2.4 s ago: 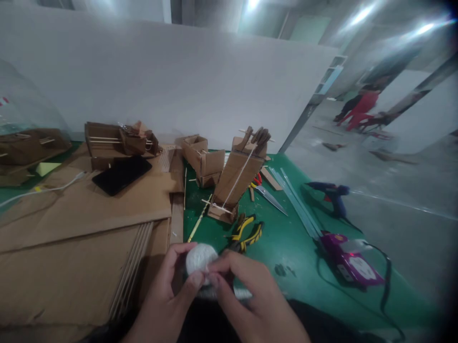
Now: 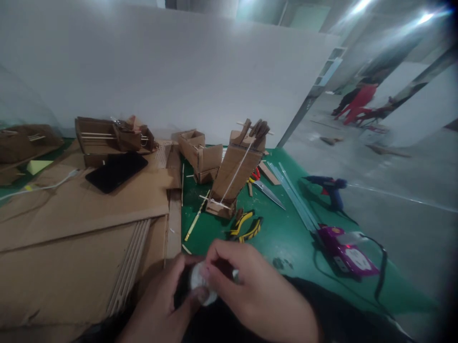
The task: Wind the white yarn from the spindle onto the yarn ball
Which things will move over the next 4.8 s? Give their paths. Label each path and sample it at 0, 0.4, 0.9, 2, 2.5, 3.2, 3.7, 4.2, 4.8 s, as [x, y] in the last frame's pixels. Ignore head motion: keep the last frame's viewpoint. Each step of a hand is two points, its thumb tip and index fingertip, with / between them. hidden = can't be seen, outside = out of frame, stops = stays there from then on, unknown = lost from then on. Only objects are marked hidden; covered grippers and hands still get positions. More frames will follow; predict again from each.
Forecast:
white yarn ball: [203, 283] [188, 260] [204, 288] [193, 277] [201, 280] [190, 262] [199, 295] [195, 270] [194, 280]
left hand: [203, 279]/[203, 260] [174, 251]/[183, 238] [203, 293]/[199, 267] [182, 267]/[192, 252] [205, 273]/[200, 261] [180, 250]/[190, 238] [202, 300]/[204, 269] [196, 261]/[198, 257] [188, 271]/[200, 261]
right hand: [204, 268]/[207, 282] [193, 289]/[191, 303] [203, 252]/[208, 260] [200, 259]/[209, 266] [207, 252]/[213, 264] [197, 289]/[204, 305] [204, 252]/[211, 260] [206, 289]/[205, 306] [202, 256]/[210, 267]

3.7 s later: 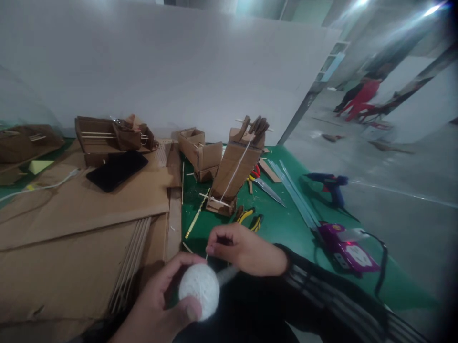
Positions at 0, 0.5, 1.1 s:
white yarn ball: [199, 291] [195, 267] [194, 277]
left hand: [201, 296]/[204, 265] [196, 258]/[198, 254] [187, 267]/[200, 258]
right hand: [205, 249]/[211, 257] [206, 285]/[205, 302] [202, 253]/[210, 264]

